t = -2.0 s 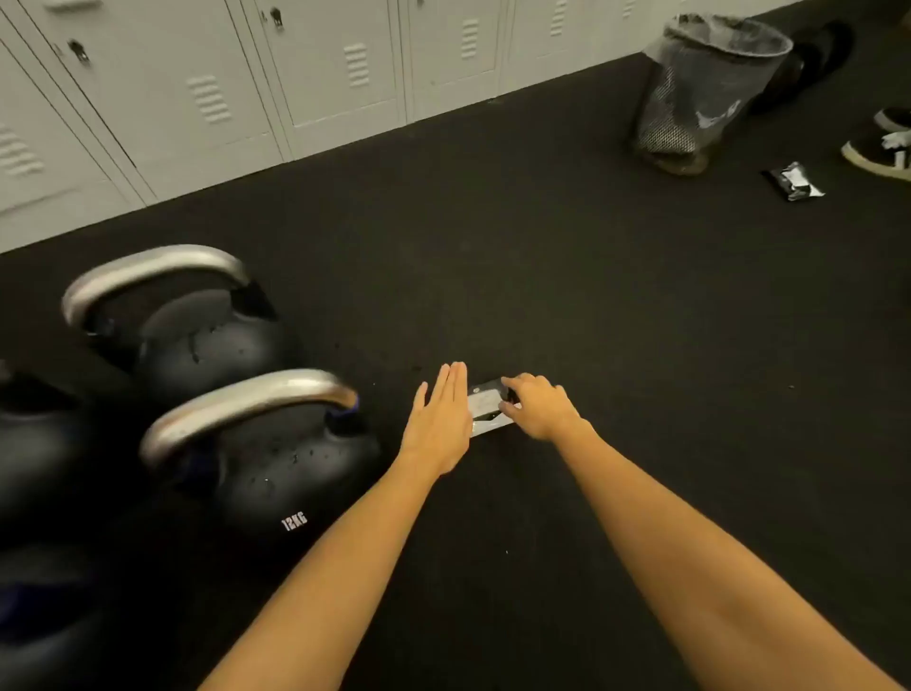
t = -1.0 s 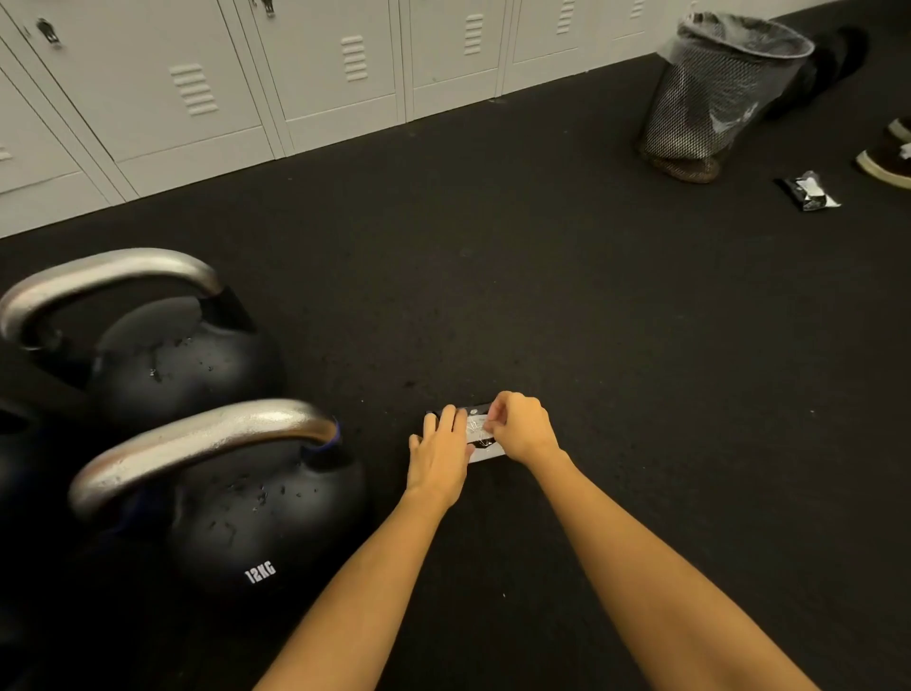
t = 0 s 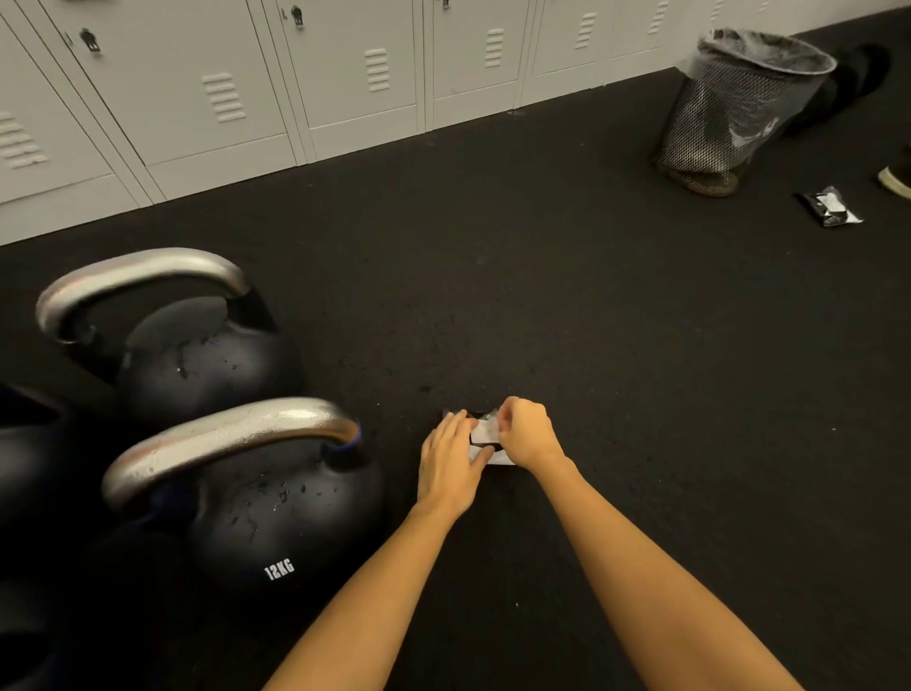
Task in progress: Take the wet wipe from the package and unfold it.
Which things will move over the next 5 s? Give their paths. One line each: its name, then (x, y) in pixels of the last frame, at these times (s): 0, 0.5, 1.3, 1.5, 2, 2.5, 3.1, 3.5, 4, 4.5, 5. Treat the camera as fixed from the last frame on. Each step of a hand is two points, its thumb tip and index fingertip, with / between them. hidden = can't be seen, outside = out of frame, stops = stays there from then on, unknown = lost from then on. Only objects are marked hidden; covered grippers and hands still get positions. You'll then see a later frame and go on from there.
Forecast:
white wet wipe: (488, 426) (514, 392) (451, 308) (362, 280) outside outside outside outside outside outside outside
left hand: (489, 444)/(475, 412) (514, 481)/(515, 428) (465, 316)/(468, 317) (375, 284)/(402, 288) outside outside outside outside outside outside outside
right hand: (504, 424)/(500, 421) (529, 388)/(527, 388) (471, 321)/(465, 318) (386, 307)/(376, 295) outside outside outside outside outside outside outside

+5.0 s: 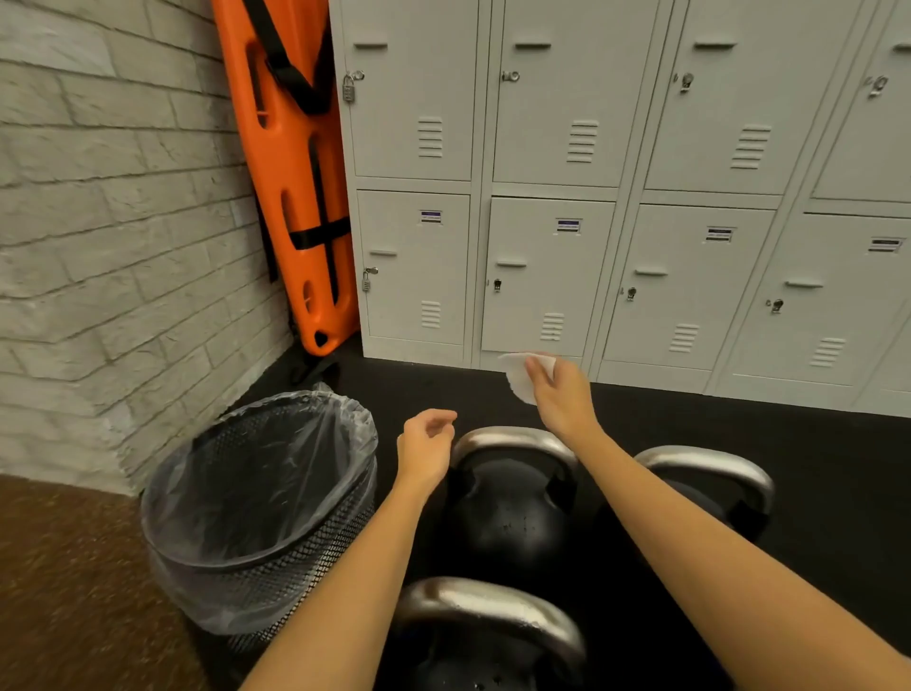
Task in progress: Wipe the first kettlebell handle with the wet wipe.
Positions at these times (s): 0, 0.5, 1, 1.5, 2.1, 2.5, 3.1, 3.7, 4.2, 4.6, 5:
white wet wipe: (524, 375) (484, 445) (487, 431) (478, 440) (483, 444) (482, 443) (476, 442) (476, 428) (464, 432) (458, 445) (466, 446)
left hand: (446, 426)/(453, 410) (457, 450)/(461, 431) (441, 456)/(458, 437) (441, 462)/(462, 439) (444, 448)/(463, 436) (444, 445)/(462, 432) (444, 451)/(466, 435) (458, 452)/(462, 440) (458, 454)/(459, 449) (440, 473)/(454, 456) (448, 463)/(454, 452)
right hand: (531, 358)/(532, 363) (500, 454)/(474, 438) (489, 431)/(473, 422) (475, 442)/(457, 431) (482, 449)/(468, 442) (481, 448)/(468, 450) (460, 444)/(454, 449) (473, 423)/(464, 431) (454, 435)/(450, 448) (454, 447)/(454, 461) (457, 445)/(451, 446)

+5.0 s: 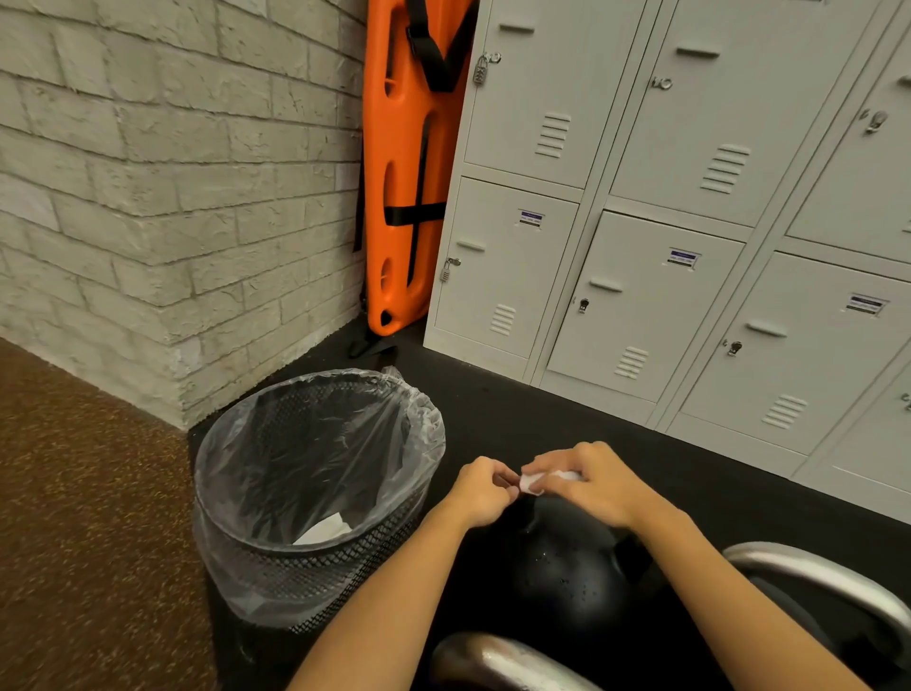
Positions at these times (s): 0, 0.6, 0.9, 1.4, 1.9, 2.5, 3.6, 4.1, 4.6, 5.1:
white wet wipe: (541, 480) (546, 486) (550, 484) (599, 485) (615, 486) (642, 505) (662, 523) (669, 505) (662, 521) (657, 531)
left hand: (511, 490)/(518, 479) (510, 497)/(520, 480) (512, 502)/(523, 482) (584, 514)/(602, 423) (593, 487)/(611, 442) (623, 501)/(662, 474) (664, 515)/(667, 485) (682, 512)/(668, 497) (642, 535)/(665, 541) (671, 525)/(668, 510)
right hand: (532, 476)/(522, 474) (551, 501)/(519, 477) (554, 505)/(525, 467) (578, 482)/(560, 469) (637, 558)/(644, 521) (632, 545)/(648, 538) (631, 542)/(642, 535) stops

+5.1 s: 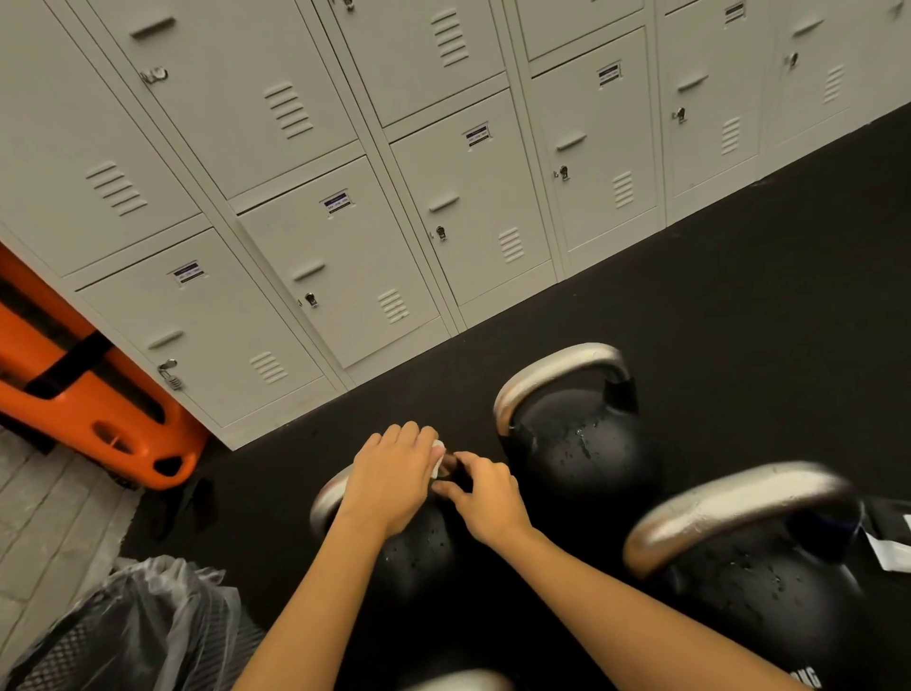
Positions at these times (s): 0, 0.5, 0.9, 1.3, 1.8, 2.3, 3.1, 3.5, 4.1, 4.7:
white wet wipe: (437, 456) (422, 454) (410, 453) (441, 450) (411, 442) (419, 450) (384, 461) (433, 453) (386, 461) (337, 497)
left hand: (437, 444)/(435, 430) (453, 456)/(447, 442) (408, 439)/(411, 444) (440, 457)/(439, 434) (409, 422)/(408, 426) (408, 434)/(423, 426) (369, 466)/(378, 440) (440, 473)/(451, 436) (377, 469)/(383, 431) (324, 529)/(323, 467)

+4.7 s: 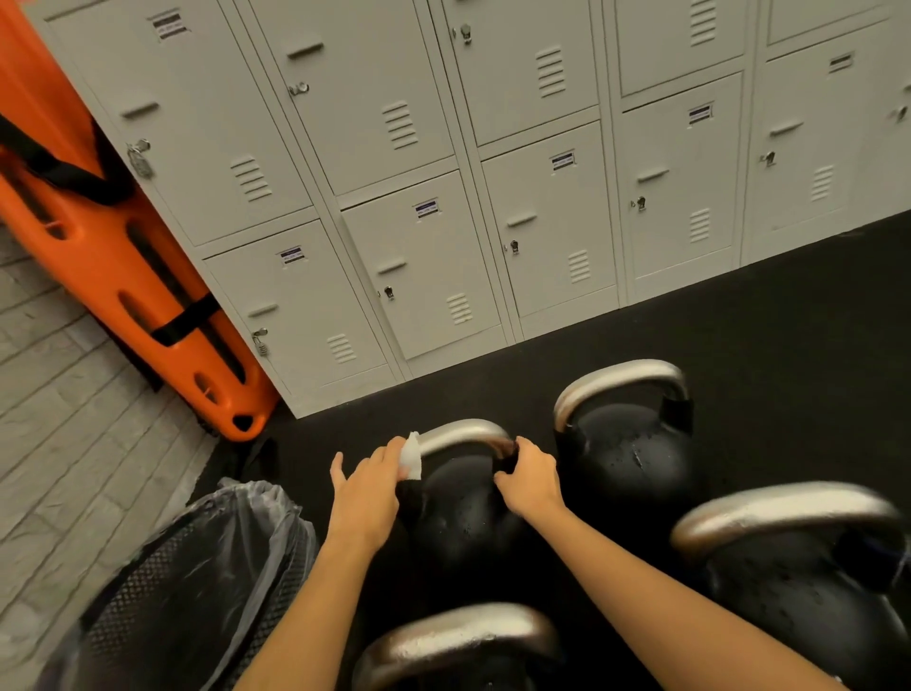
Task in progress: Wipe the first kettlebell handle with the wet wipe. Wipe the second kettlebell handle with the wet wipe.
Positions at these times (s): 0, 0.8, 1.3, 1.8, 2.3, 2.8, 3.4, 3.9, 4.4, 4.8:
white wet wipe: (410, 457) (408, 380) (488, 370) (626, 337) (563, 418) (561, 422) (567, 410) (565, 390) (567, 398) (577, 401)
left hand: (396, 482)/(401, 430) (391, 376)/(427, 372) (457, 355)/(479, 346) (576, 366)/(580, 350) (569, 447)/(546, 424) (580, 452)/(546, 427) (576, 451)/(541, 426) (576, 450)/(539, 425) (577, 448)/(540, 426) (575, 452)/(546, 429)
right hand: (500, 471)/(511, 444) (402, 397)/(420, 385) (476, 369)/(481, 391) (625, 320)/(612, 325) (574, 413)/(537, 414) (580, 417)/(547, 432) (583, 397)/(554, 417) (577, 374)/(557, 396) (583, 386)/(556, 403) (600, 394)/(560, 407)

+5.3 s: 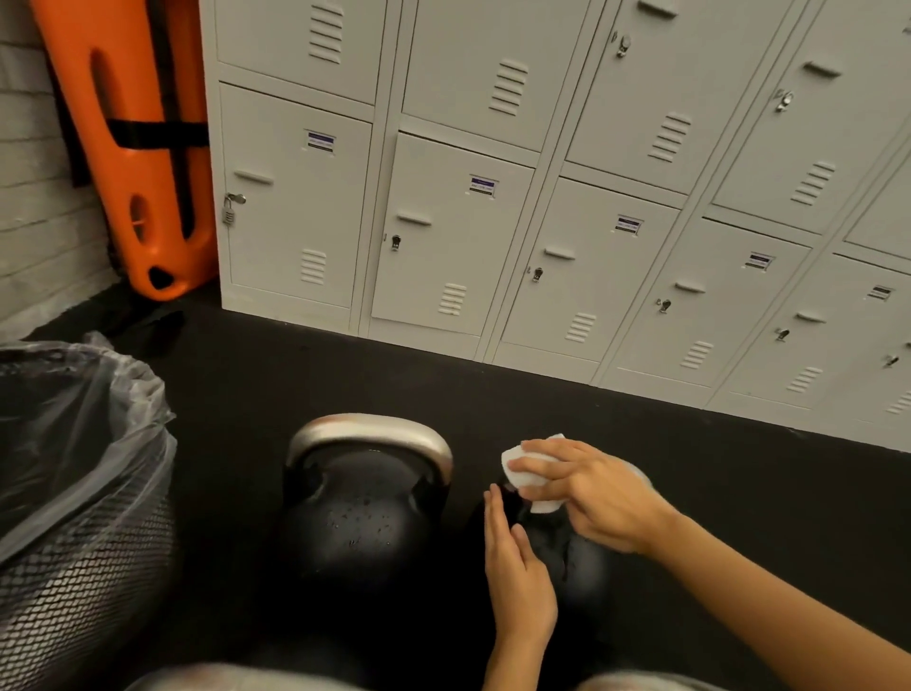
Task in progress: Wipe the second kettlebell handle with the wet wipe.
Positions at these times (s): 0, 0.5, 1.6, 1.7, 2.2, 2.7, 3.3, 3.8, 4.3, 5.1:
white wet wipe: (534, 473) (540, 477) (575, 461) (583, 464) (589, 473) (636, 481) (632, 482) (629, 483) (636, 471) (627, 466)
left hand: (515, 522)/(491, 480) (562, 495)/(520, 450) (583, 443)/(568, 468) (592, 448)/(572, 468) (596, 467)/(604, 442) (609, 494)/(637, 449) (631, 478)/(614, 457) (615, 487)/(626, 454) (646, 469)/(625, 467) (637, 464)/(619, 465)
right hand: (566, 490)/(515, 493) (566, 483)/(521, 478) (621, 519)/(619, 504) (620, 518)/(617, 502) (620, 517)/(616, 499) (616, 517)/(620, 515) (616, 515)/(619, 515) (613, 514)/(615, 513) (614, 515)/(616, 516) (620, 525)/(614, 510)

